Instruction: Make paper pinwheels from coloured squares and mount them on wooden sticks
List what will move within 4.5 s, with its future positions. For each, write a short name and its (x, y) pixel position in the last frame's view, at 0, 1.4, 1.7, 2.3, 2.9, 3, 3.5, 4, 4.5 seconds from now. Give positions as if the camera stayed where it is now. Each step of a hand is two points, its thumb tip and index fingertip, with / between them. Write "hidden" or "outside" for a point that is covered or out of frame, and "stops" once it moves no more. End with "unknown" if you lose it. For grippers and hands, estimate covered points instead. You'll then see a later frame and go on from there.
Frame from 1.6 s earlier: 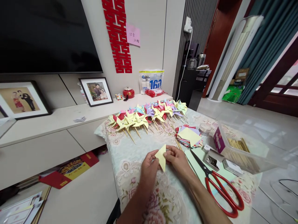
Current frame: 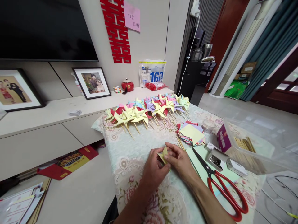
yellow paper square: (163, 155) (166, 155) (166, 155) (166, 160) (162, 162) (162, 163) (162, 164) (163, 161) (162, 159)
left hand: (168, 164)/(165, 150) (158, 153)/(155, 143) (164, 159)/(160, 142) (163, 157)/(160, 151) (161, 156)/(160, 153) (160, 156)/(160, 152) (158, 153)/(158, 152) (153, 148)/(159, 149) (163, 156)/(161, 150)
right hand: (164, 156)/(165, 145) (171, 148)/(170, 143) (170, 147)/(172, 142) (172, 146)/(169, 144) (169, 155)/(171, 139) (169, 156)/(170, 139) (168, 156)/(163, 143) (169, 155)/(164, 156) (167, 153)/(168, 157)

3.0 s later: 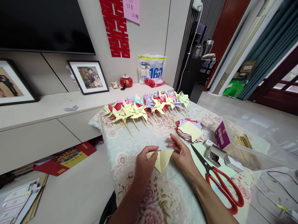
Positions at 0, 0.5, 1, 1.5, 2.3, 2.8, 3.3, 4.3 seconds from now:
yellow paper square: (161, 159) (161, 160) (162, 157) (161, 155) (165, 159) (167, 150) (162, 151) (161, 143)
left hand: (159, 152)/(159, 149) (158, 149)/(157, 148) (152, 144)/(159, 146) (162, 152)/(160, 147) (165, 156)/(162, 151) (166, 155)/(160, 148) (157, 148)/(152, 143) (161, 149)/(159, 144)
right hand: (168, 153)/(170, 135) (168, 153)/(162, 139) (168, 151)/(164, 152) (166, 150)/(167, 154) (166, 152)/(167, 141) (172, 144)/(174, 137) (167, 151)/(167, 141) (163, 149)/(164, 139)

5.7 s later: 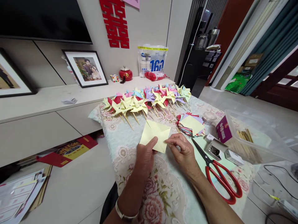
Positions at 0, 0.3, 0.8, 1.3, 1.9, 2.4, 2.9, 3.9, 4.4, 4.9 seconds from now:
yellow paper square: (156, 136) (156, 136) (157, 135) (158, 135) (161, 135) (163, 137) (165, 137) (165, 138) (164, 138) (165, 142)
left hand: (160, 137)/(157, 133) (160, 137)/(157, 134) (161, 138)/(158, 136) (162, 139)/(160, 139) (162, 141)/(162, 146) (163, 142)/(161, 152) (164, 143)/(164, 151) (166, 144)/(166, 147) (164, 144)/(164, 147) (163, 144)/(162, 148)
right hand: (171, 143)/(165, 142) (170, 145)/(164, 144) (167, 146)/(162, 145) (166, 146)/(161, 147) (167, 145)/(168, 151) (167, 145)/(168, 150) (168, 145)/(170, 151) (169, 145)/(172, 151) (167, 144)/(170, 151) (180, 137)/(182, 126)

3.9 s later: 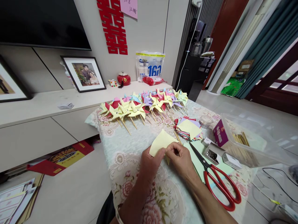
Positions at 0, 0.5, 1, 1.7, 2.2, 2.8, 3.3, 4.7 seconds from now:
yellow paper square: (162, 142) (161, 143) (162, 147) (166, 154) (166, 155) (167, 155) (169, 149) (156, 147)
left hand: (164, 149)/(163, 153) (162, 149)/(162, 152) (161, 149)/(160, 153) (164, 158)/(166, 157) (164, 158)/(166, 157) (166, 156)/(167, 154) (169, 153)/(167, 147) (157, 147)/(157, 142)
right hand: (167, 150)/(169, 156) (165, 149)/(168, 156) (177, 142)/(180, 130) (169, 158)/(166, 136) (169, 159)/(166, 136) (169, 157)/(167, 137) (168, 150)/(170, 136) (167, 152)/(161, 154)

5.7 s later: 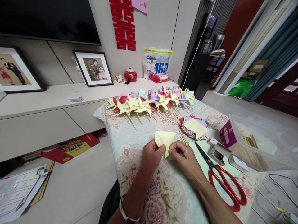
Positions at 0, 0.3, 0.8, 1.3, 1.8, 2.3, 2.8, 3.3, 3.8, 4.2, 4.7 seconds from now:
yellow paper square: (165, 142) (165, 142) (166, 143) (166, 142) (172, 156) (173, 160) (174, 156) (178, 147) (174, 148) (174, 151) (175, 153)
left hand: (166, 146)/(166, 144) (167, 147)/(166, 145) (168, 148)/(167, 147) (167, 148)/(168, 145) (168, 157)/(171, 156) (166, 159)/(165, 159) (172, 146)/(170, 145) (181, 147)/(178, 141) (174, 146)/(173, 143) (176, 148)/(174, 145) (178, 150)/(176, 149)
right hand: (170, 150)/(172, 155) (171, 149)/(172, 154) (171, 149)/(173, 154) (173, 147)/(173, 151) (176, 149)/(172, 133) (172, 160)/(168, 136) (175, 154)/(173, 132) (178, 145)/(181, 129) (181, 141)/(182, 131) (177, 144)/(177, 144) (175, 145)/(177, 148)

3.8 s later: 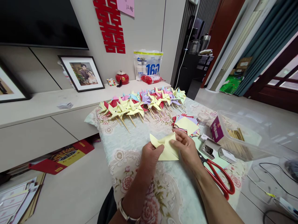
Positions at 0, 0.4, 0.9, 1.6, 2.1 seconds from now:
yellow paper square: (165, 147) (166, 150) (166, 152) (164, 149) (157, 143)
left hand: (166, 146)/(165, 142) (168, 147)/(166, 144) (169, 149)/(168, 148) (165, 147)/(165, 145) (158, 141)/(157, 139)
right hand: (172, 140)/(173, 130) (168, 143)/(168, 143) (166, 144)/(168, 147) (170, 140)/(169, 142) (171, 142)/(169, 140)

